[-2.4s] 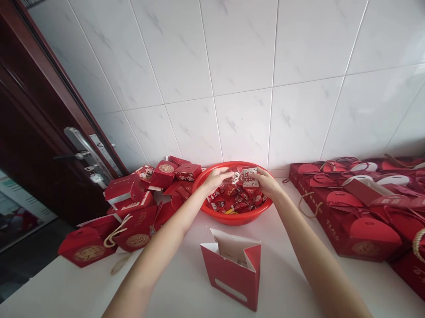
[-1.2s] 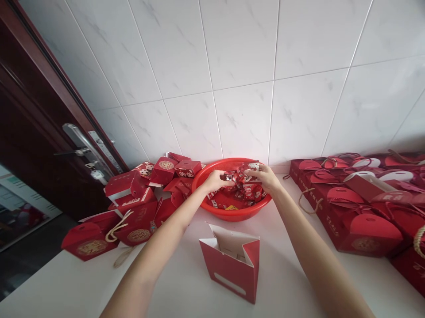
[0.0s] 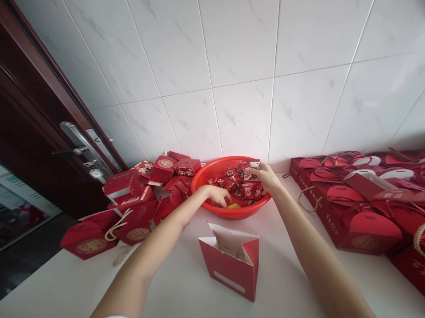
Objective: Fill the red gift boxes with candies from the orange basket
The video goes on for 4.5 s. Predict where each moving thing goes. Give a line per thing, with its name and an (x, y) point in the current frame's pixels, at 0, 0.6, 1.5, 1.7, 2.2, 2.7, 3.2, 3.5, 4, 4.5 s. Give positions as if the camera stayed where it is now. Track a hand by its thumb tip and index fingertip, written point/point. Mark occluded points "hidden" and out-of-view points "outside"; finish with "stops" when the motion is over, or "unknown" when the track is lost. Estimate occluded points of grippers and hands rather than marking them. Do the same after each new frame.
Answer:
tall red gift box with window: (230, 262) (230, 262) (230, 262) (230, 262) (230, 262) (230, 262) (238, 241) (241, 241) stops
handful of candies with red-and-white packet: (248, 171) (249, 171) (249, 170) (249, 170) (247, 164) (248, 186) (237, 203) (239, 197) (239, 202) (234, 201)
red wrapped candy: hidden hidden (227, 175) (226, 173) (212, 172) (200, 199) hidden hidden hidden hidden
left hand: (225, 212)/(231, 210) (224, 212)/(230, 209) (229, 183)/(232, 177) (232, 176)/(230, 173) (228, 178)/(225, 167) (219, 212)/(214, 201) (226, 234)/(232, 213) (229, 230)/(233, 215) (230, 232)/(230, 211) (229, 231)/(235, 208)
right hand: (243, 169)/(247, 166) (244, 169)/(247, 166) (244, 168)/(248, 165) (245, 167)/(248, 164) (243, 162)/(241, 159) (245, 187)/(248, 177) (230, 215)/(233, 202) (231, 206)/(233, 198) (229, 222)/(227, 205) (234, 202)/(250, 208)

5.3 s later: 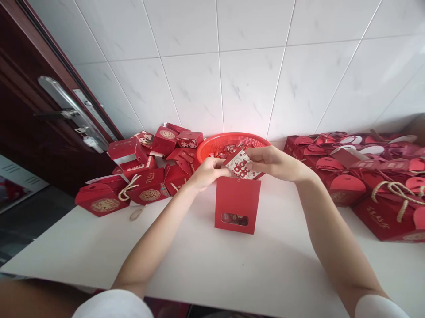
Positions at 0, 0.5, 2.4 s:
handful of candies with red-and-white packet: (243, 165) (248, 170) (232, 225)
left hand: (233, 174)/(237, 171) (237, 176)/(245, 169) (235, 170)/(245, 167)
right hand: (244, 167)/(245, 170) (253, 174)/(257, 177) (237, 199)/(249, 189)

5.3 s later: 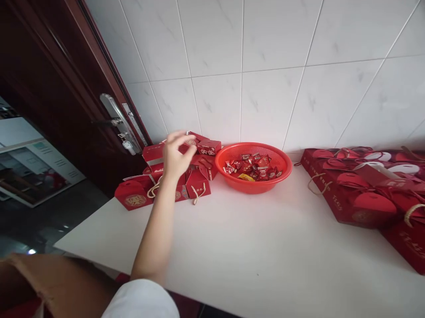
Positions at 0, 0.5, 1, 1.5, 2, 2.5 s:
small red gift box with rounded flaps: (155, 155) (156, 156) (198, 158) (261, 194) (260, 217) (259, 214)
left hand: (194, 145)/(196, 138) (160, 161)/(152, 153) (199, 147)/(200, 147) (254, 173)/(246, 184) (247, 190)/(256, 189) (250, 205)/(249, 191)

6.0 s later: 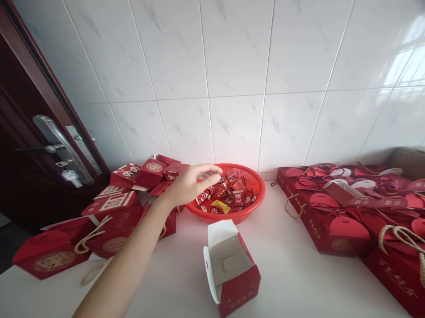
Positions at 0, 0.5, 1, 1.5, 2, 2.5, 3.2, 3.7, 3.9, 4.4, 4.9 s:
left hand: (220, 181)/(224, 179) (223, 203)/(226, 182) unknown

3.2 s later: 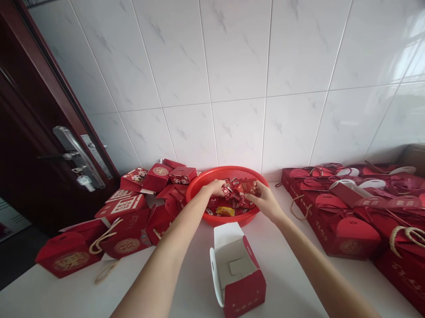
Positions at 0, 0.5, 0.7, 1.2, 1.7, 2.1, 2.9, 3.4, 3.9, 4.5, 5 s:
small red gift box with rounded flaps: (238, 272) (238, 272) (238, 272) (238, 272) (238, 272) (238, 272) (238, 272) (238, 272) (238, 272) (238, 272) (240, 281)
handful of red wrapped candies: (248, 189) (248, 189) (248, 189) (245, 187) (244, 187) (244, 188) (242, 190) (242, 191) (243, 189) (233, 197) (236, 212)
red wrapped candy: hidden hidden hidden hidden hidden hidden hidden hidden (222, 188) (219, 227) (239, 279)
left hand: (225, 198)/(226, 191) (224, 175)/(223, 177) (224, 175)/(223, 179) (227, 178)/(230, 184) (227, 182)/(237, 170) (220, 191)/(217, 191) unknown
right hand: (244, 194)/(245, 189) (244, 194)/(245, 190) (244, 194)/(245, 190) (248, 185)/(248, 186) (246, 183)/(245, 182) (247, 184)/(246, 185) (247, 185)/(244, 186) (247, 186)/(243, 186) (248, 185)/(246, 185) (235, 205)/(235, 203) (236, 224)/(241, 224)

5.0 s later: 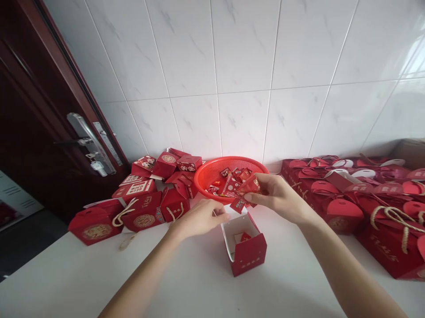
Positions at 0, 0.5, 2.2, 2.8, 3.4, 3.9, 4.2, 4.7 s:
small red gift box with rounded flaps: (244, 242) (243, 235) (247, 232) (251, 235) (252, 236) (252, 236) (252, 238) (252, 239)
handful of red wrapped candies: (242, 189) (235, 200) (244, 226) hidden hidden hidden hidden hidden
left hand: (230, 216)/(221, 225) (231, 223)/(232, 217) (231, 216)/(238, 204) (243, 217)/(244, 213) (234, 240)/(241, 236) (239, 236)/(241, 236) (240, 238)/(244, 238) (242, 238)/(246, 238)
right hand: (243, 195)/(247, 197) (244, 209)/(241, 206) unknown

